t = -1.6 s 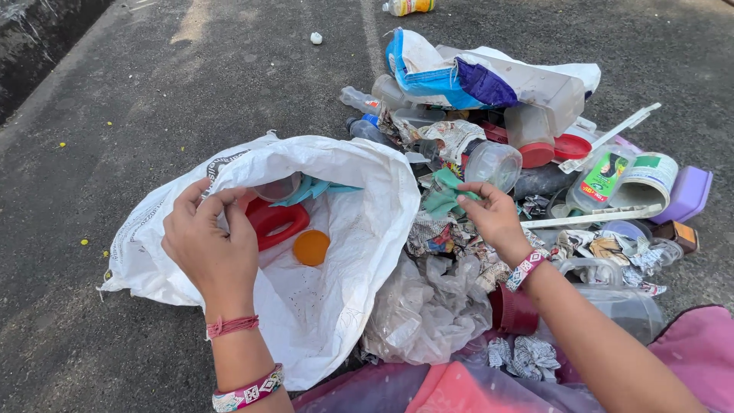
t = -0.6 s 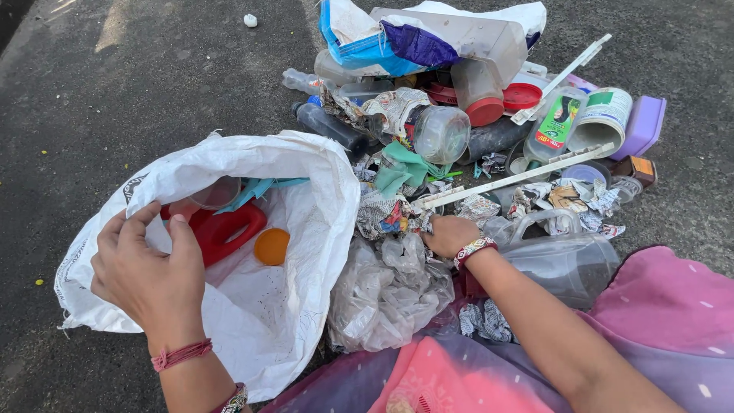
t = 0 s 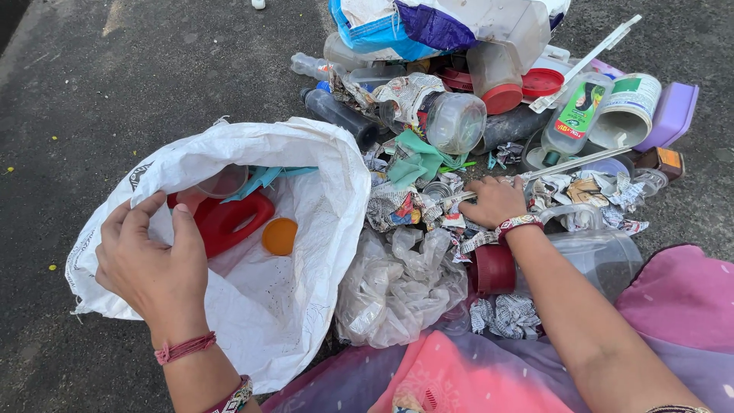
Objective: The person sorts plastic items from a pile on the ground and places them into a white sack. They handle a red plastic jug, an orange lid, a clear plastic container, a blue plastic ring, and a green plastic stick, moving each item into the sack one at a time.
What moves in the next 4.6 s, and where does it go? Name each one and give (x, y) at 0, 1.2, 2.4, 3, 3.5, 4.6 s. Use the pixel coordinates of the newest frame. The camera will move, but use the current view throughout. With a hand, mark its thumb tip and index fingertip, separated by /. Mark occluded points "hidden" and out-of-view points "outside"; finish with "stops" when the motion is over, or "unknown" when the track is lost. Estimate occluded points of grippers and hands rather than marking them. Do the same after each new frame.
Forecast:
white woven sack: (229, 247) (236, 244) (243, 236) (238, 243) (233, 259) (212, 270)
green plastic stick: (456, 168) (456, 168) (470, 158) (478, 170) (458, 147) (276, 240)
left hand: (182, 212)/(165, 202) (190, 213)/(170, 205) (192, 213)/(171, 207) (198, 211)/(174, 204) (197, 223)/(170, 214) (176, 250)/(139, 201)
right hand: (464, 207)/(469, 190) (453, 200)/(446, 163) (465, 188)/(474, 159) (476, 179)/(477, 170) (468, 124)/(450, 134) (332, 228)/(326, 215)

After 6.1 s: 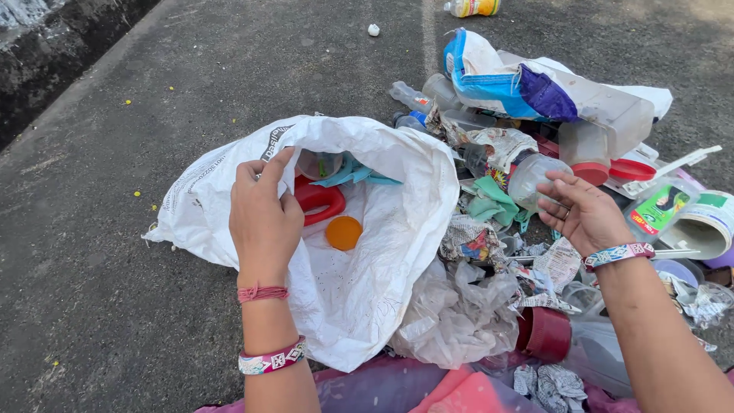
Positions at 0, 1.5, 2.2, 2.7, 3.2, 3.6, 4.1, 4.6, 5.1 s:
white woven sack: (321, 229) (340, 214) (328, 220) (332, 237) (323, 240) (325, 236) (321, 241) (320, 235) (323, 222)
small light blue plastic clip: hidden (527, 221) (539, 218) (519, 191) (369, 211) (330, 177) hidden hidden hidden
left hand: (282, 200)/(289, 153) (301, 195)/(302, 153) (301, 196)/(303, 153) (290, 207)/(303, 160) (284, 205)/(298, 160) (284, 204)/(298, 157) (284, 204)/(297, 158) (285, 203)/(296, 159) (294, 196)/(296, 158)
right hand: (564, 184)/(552, 176) (510, 241)/(511, 232) (538, 227)/(546, 229) (525, 201)/(534, 191) (387, 206)/(381, 208) (341, 176)/(337, 179) (350, 184)/(345, 179) (396, 188)/(385, 185) (536, 222)/(545, 205)

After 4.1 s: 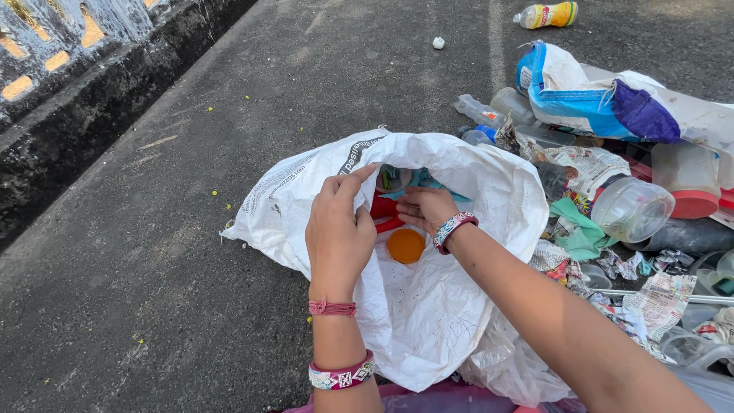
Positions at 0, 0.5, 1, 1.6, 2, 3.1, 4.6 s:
white woven sack: (390, 250) (388, 244) (389, 231) stops
crumpled newspaper scrap: (659, 304) (659, 304) (655, 298) (648, 289) (645, 301) stops
left hand: (356, 211)/(373, 167) (357, 210)/(372, 168) (364, 204)/(369, 167) (363, 203)/(367, 168) (368, 203)/(371, 167) stops
right hand: (410, 193)/(405, 188) (463, 202)/(450, 198) (612, 248)/(624, 230) (580, 288)/(597, 281) (616, 275)/(644, 270) (612, 274)/(635, 276) (646, 259)/(665, 254)

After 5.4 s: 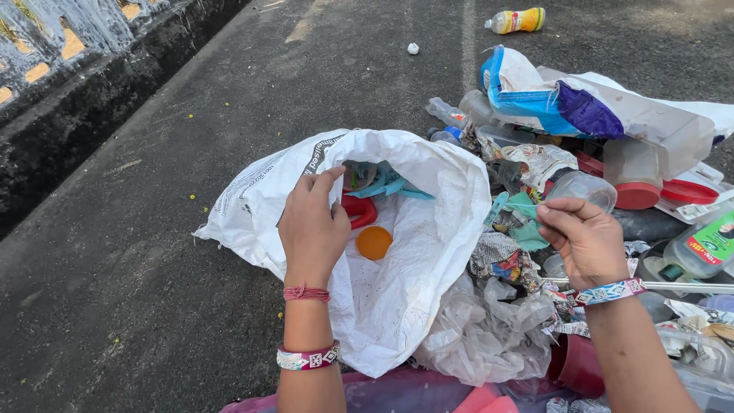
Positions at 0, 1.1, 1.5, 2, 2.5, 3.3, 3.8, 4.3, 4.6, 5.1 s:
white woven sack: (356, 241) (335, 244) (336, 243) (339, 233) (354, 220) (351, 212) (354, 209) (353, 209) (357, 219) (366, 237)
thin light blue plastic piece: (512, 206) (377, 193) (385, 190) hidden hidden hidden hidden hidden hidden hidden
clear bottle with green label: (705, 244) (705, 244) (705, 244) (705, 244) (705, 244) (705, 244) (711, 231) (716, 239) (728, 234) (588, 141)
right hand: (550, 211)/(552, 204) (384, 202)/(386, 195) (418, 200)/(411, 202) (577, 210)/(573, 210) (576, 233)/(572, 236) (622, 262)/(655, 259) (627, 262)/(651, 257) (697, 245)/(718, 259) outside (679, 188)/(657, 194)

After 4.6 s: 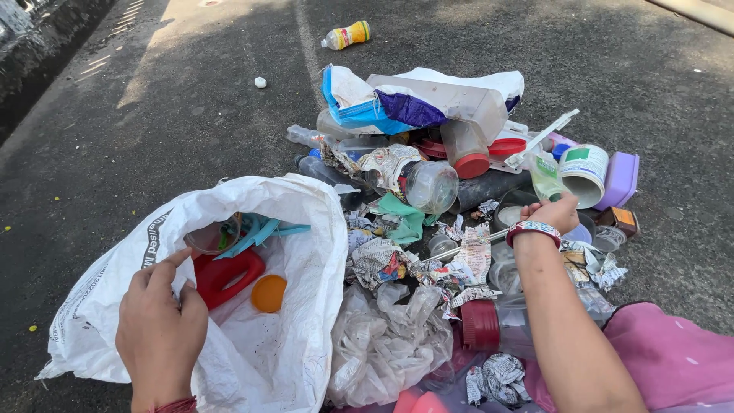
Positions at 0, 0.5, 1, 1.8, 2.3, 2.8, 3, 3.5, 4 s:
white woven sack: (216, 293) (227, 311) (219, 321) (196, 330) (190, 337) (198, 331) (201, 325) (199, 321) (220, 308)
clear bottle with green label: (547, 178) (413, 141) (294, 267) (250, 247) (237, 239) (243, 229) stops
left hand: (189, 289)/(187, 255) (162, 301)/(172, 253) (148, 299)/(158, 260) (116, 302)/(128, 278) (128, 306)/(142, 273) (137, 301)/(149, 272) (139, 299)/(150, 269) (143, 295)/(148, 264) (163, 282)/(141, 261)
right hand: (569, 193)/(559, 196) (488, 161)/(476, 171) (347, 270)/(349, 255) (284, 269)/(268, 263) (274, 288)/(259, 241) (279, 287)/(268, 239) (282, 287)/(274, 239) (302, 273)/(288, 238) (407, 233)/(408, 219)

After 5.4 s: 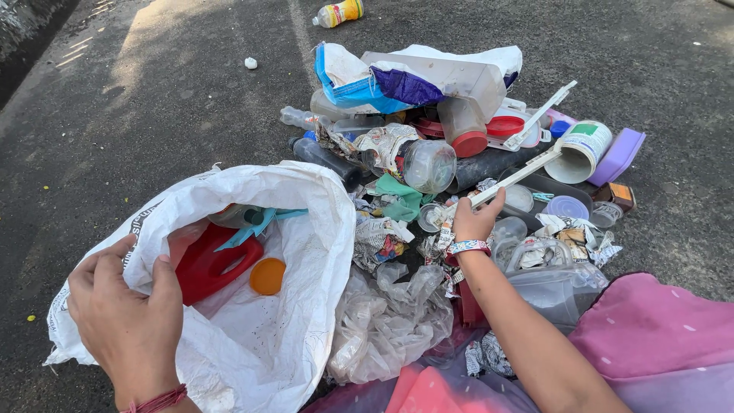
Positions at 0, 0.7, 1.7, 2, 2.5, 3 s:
long white plastic rail: (514, 177) (486, 128) (426, 200) (454, 161) (499, 180) (499, 180)
clear round plastic jar: (429, 165) (429, 165) (429, 165) (429, 165) (429, 165) (401, 167)
left hand: (161, 265)/(132, 250) (165, 268)/(135, 253) (166, 265)/(135, 252) (164, 264)/(134, 251) (173, 257)/(139, 238) (155, 244)/(114, 223)
right hand: (464, 201)/(501, 187) (462, 200)/(483, 172) (392, 264)/(415, 235) (426, 222)/(447, 199) (413, 202)/(437, 171) (397, 185)/(432, 152)

